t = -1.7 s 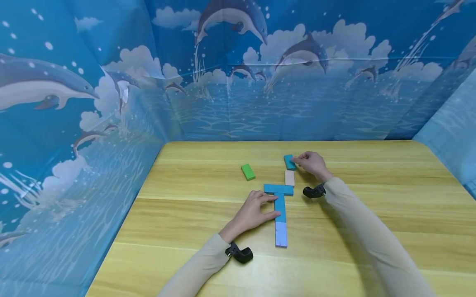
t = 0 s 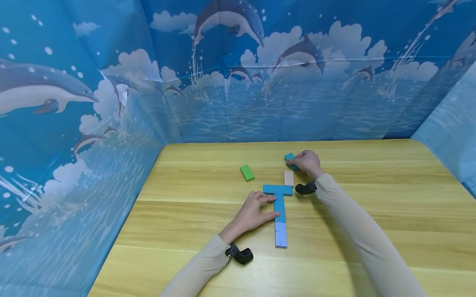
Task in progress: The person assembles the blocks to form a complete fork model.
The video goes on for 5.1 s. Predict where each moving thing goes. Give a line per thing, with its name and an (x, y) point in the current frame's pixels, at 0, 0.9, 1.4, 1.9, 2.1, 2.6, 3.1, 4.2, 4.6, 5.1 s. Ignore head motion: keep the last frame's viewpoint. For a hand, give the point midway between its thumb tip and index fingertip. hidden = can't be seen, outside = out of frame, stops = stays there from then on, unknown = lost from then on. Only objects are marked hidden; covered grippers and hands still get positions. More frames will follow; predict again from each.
short teal block: (292, 162) (293, 162) (295, 162) (292, 158) (287, 156) (279, 160) (275, 168) stops
right hand: (298, 162) (300, 159) (302, 156) (300, 151) (297, 151) (288, 154) (283, 161) (284, 162) stops

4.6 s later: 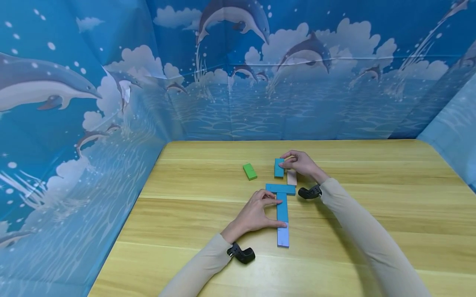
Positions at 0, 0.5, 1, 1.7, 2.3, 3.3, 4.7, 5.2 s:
right hand: (287, 162) (287, 165) (287, 167) (288, 169) stops

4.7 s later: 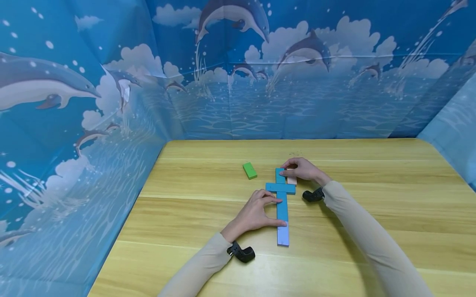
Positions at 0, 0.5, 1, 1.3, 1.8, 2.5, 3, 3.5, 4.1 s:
right hand: (289, 172) (289, 171) (288, 171) (288, 172) (289, 169) (293, 176) (291, 187) (291, 190) (292, 191)

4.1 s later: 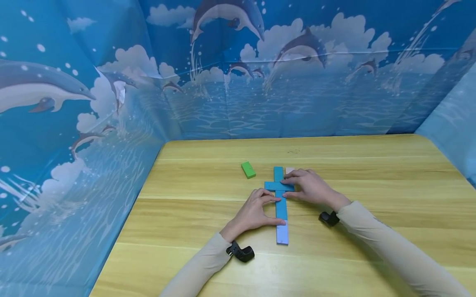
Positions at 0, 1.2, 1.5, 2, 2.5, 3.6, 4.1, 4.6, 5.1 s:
green block: (248, 169) (248, 169) (248, 169) (248, 169) (249, 170) (254, 169) (259, 170) (263, 174) (265, 173)
left hand: (290, 211) (290, 210) (285, 196) (259, 164) (257, 166) (262, 165) (267, 167) (272, 170) (272, 169)

